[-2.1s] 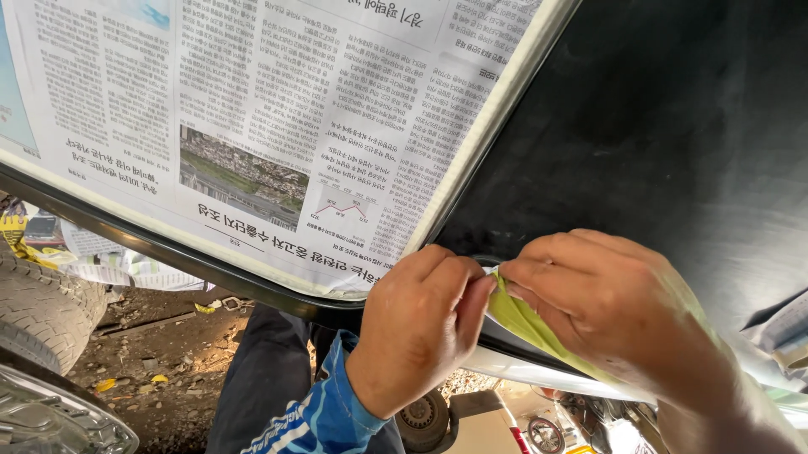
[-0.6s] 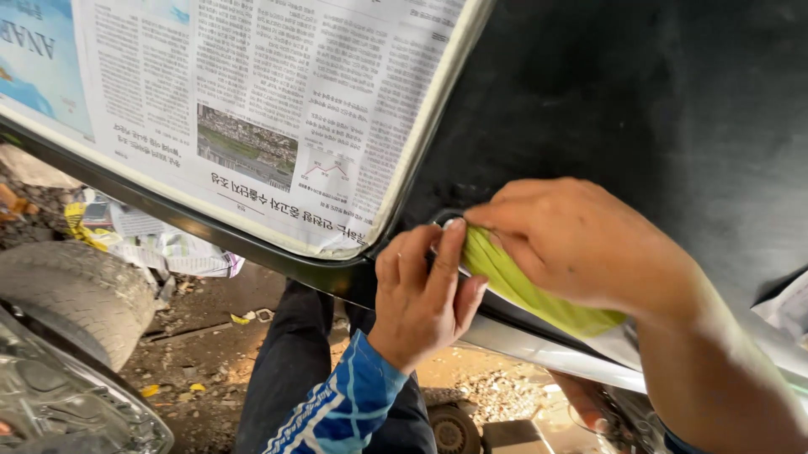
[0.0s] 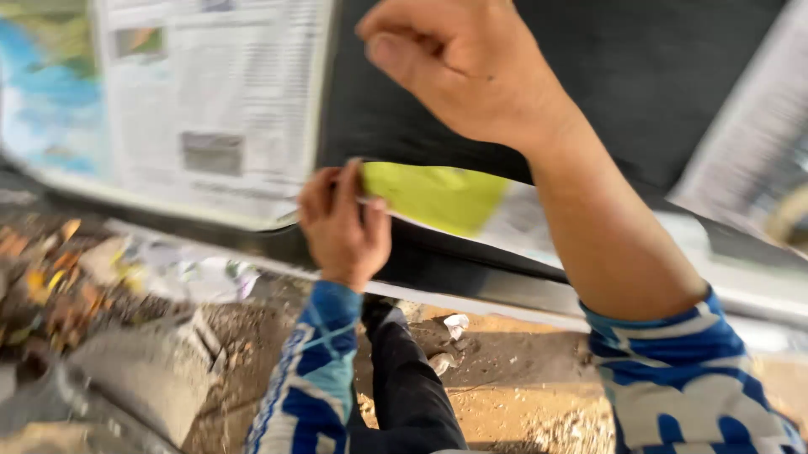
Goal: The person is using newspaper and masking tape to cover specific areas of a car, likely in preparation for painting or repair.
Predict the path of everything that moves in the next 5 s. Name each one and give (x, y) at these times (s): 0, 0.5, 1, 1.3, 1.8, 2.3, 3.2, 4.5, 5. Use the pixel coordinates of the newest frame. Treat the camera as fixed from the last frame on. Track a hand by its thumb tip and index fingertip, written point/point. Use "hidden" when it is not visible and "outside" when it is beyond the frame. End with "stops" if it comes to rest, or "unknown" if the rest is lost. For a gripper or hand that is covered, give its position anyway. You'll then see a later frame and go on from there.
green and white newspaper strip: (499, 212) (514, 211) (516, 197) (496, 204) (463, 201) (479, 190) stops
roll of masking tape: (785, 217) (804, 208) (579, 140) (351, 72) (341, 69) (341, 119) (378, 27) (474, 52) (474, 52)
short piece of masking tape: hidden hidden hidden hidden hidden hidden (346, 114) (340, 147) (358, 161)
left hand: (377, 195)/(352, 164) (374, 188)/(351, 162) (378, 174)/(356, 144) (379, 176)/(357, 145) (353, 172)/(326, 144) (349, 148)/(329, 127) (334, 143)/(340, 138) (323, 160)/(327, 173) (332, 178)/(344, 189)
right hand: (377, 57)/(379, 42) (791, 245)/(800, 225) unknown

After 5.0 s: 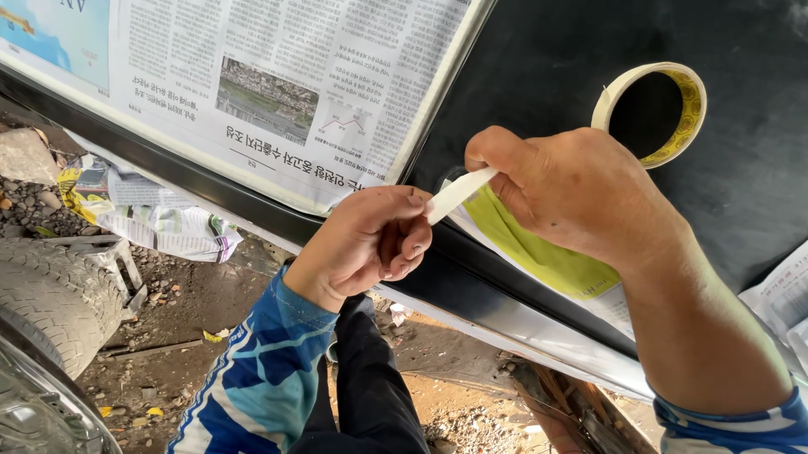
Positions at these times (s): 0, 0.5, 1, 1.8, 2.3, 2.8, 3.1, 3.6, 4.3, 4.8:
short piece of masking tape: (460, 193) (461, 185) (459, 177) (452, 163) (456, 164) (466, 162) (468, 167) (473, 174) stops
left hand: (414, 198)/(424, 218) (418, 239)/(409, 210) (416, 173)/(413, 160) (432, 194)/(427, 167) (434, 194)/(431, 171) (446, 203)/(440, 175) (439, 196)/(434, 174) (430, 204)/(437, 172) (432, 201)/(434, 176) (435, 212)/(436, 200)
right hand: (491, 172)/(485, 158) (486, 161)/(484, 153) (497, 187)/(483, 163) (480, 162)/(490, 144) (477, 163)/(482, 137) (491, 150)/(483, 135) (506, 168)/(491, 145) (525, 192)/(502, 163) (519, 187)/(499, 161) (518, 185)/(496, 158)

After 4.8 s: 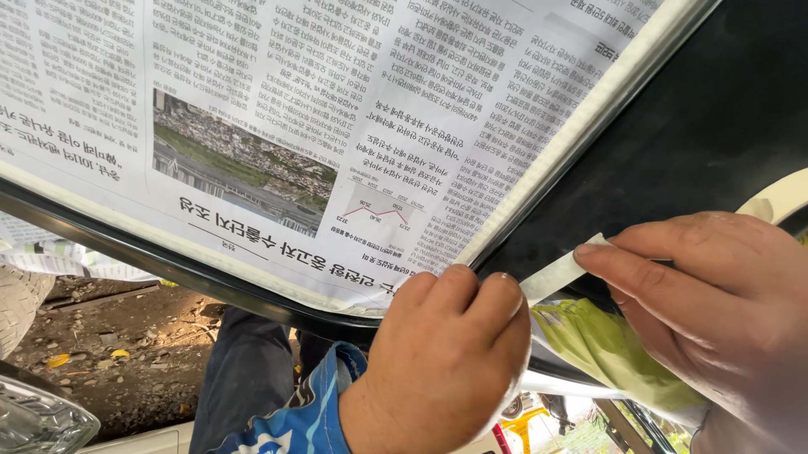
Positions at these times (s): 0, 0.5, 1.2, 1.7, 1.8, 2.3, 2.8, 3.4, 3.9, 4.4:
short piece of masking tape: (557, 275) (552, 277) (560, 280) (551, 289) (551, 291) (556, 297) (536, 295) (534, 292) (529, 280) (532, 259)
left hand: (515, 337)/(514, 317) (513, 344)/(510, 295) (547, 353)/(570, 307) (541, 346)/(553, 304) (542, 347)/(549, 310) (539, 341)/(552, 306) (537, 365)/(553, 310) (537, 375)/(557, 308) (540, 349)/(559, 291) (553, 342)/(536, 287)
right hand: (614, 284)/(590, 251) (608, 273)/(598, 245) (599, 302)/(602, 276) (597, 319)/(585, 289) (595, 321)/(585, 292) (592, 335)/(583, 306) (589, 348)/(567, 309) (587, 338)/(568, 309) (580, 309)/(552, 281) (588, 270)/(554, 242)

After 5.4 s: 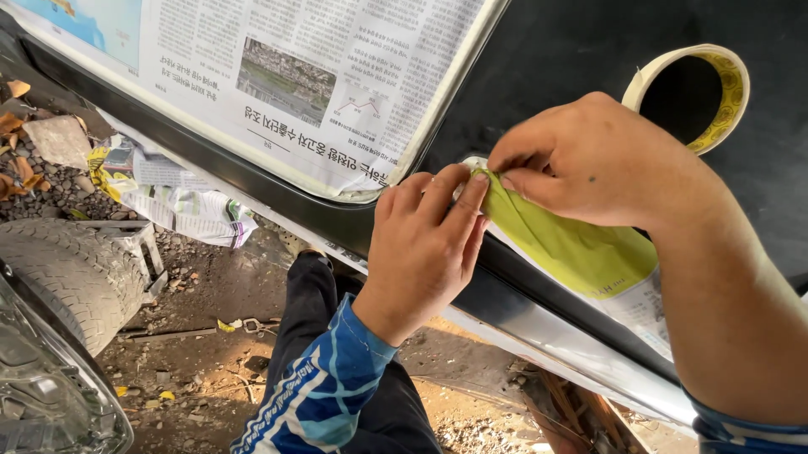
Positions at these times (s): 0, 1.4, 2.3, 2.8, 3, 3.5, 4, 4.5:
green and white newspaper strip: (619, 290) (617, 289) (597, 299) (619, 280) stops
roll of masking tape: (686, 101) (686, 101) (686, 101) (686, 101) (686, 101) (749, 81) outside outside
left hand: (483, 218)/(485, 172) (450, 209)/(475, 166) (503, 213)/(526, 189) (425, 159)/(392, 115) (420, 150)/(398, 106) (421, 143)/(408, 92) (418, 136)/(406, 83) (414, 131)/(396, 89)
right hand: (511, 179)/(496, 164) (537, 75)/(531, 65) (541, 82)/(540, 63) (553, 112)/(538, 98) (528, 183)/(495, 186) (731, 152)/(747, 107) outside (779, 251)/outside

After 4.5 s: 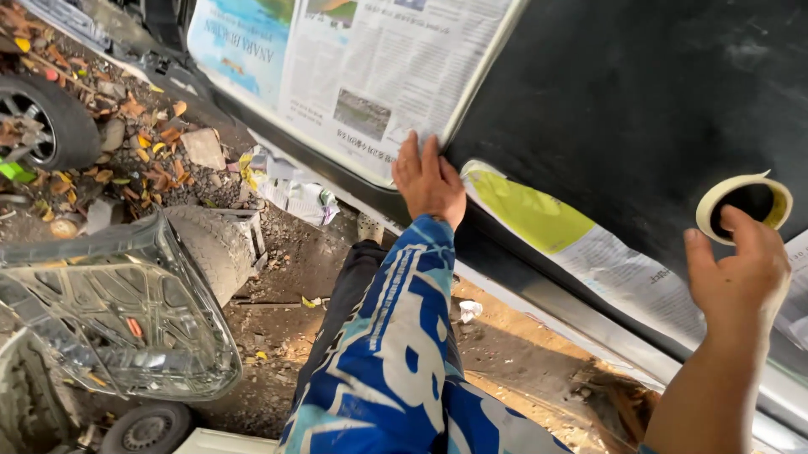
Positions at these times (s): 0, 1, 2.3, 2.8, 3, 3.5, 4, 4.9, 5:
green and white newspaper strip: (581, 247) (581, 247) (581, 247) (581, 247) (588, 263) (589, 262) (594, 257) (601, 258) (602, 259)
roll of masking tape: (744, 209) (805, 328) outside outside stops
left hand: (443, 160)/(433, 136) (465, 164)/(456, 141) (628, 67)/outside (614, 79)/(624, 7) (602, 84)/(614, 13) (597, 85)/(610, 14) (590, 80)/(612, 11) (587, 75)/(609, 9) (595, 76)/(615, 10)
right hand: (696, 237)/(727, 223) (778, 344)/(782, 342) outside (726, 268)/(724, 254) (676, 296)/(660, 289) (692, 323)/(663, 314) (687, 306)/(661, 285) (690, 301)/(704, 300) (691, 300)/(701, 298)

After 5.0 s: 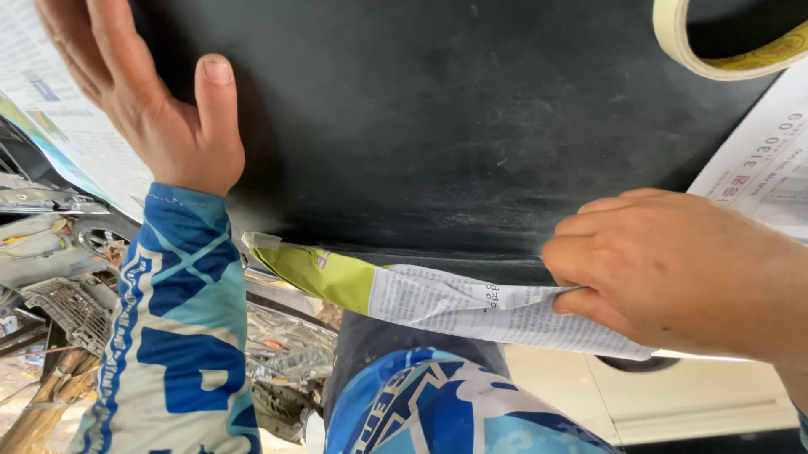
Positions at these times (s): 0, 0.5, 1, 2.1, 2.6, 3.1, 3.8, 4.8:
green and white newspaper strip: (423, 299) (468, 322) (474, 323) (476, 315) (418, 308) (413, 306) (410, 302) (433, 316)
left hand: (218, 76)/outside (458, 312)/(443, 300) (451, 288)/(448, 284) (479, 351)/(462, 281) (358, 280)/(360, 252) (354, 284)/(346, 278) (357, 272)/(348, 263) (466, 343)/(409, 270)
right hand: (566, 314)/(592, 292) (576, 316)/(612, 292) (649, 290)/(635, 280) (593, 385)/(534, 293) (574, 380)/(512, 302) (571, 375)/(501, 293) (572, 370)/(494, 280) (548, 361)/(499, 288)

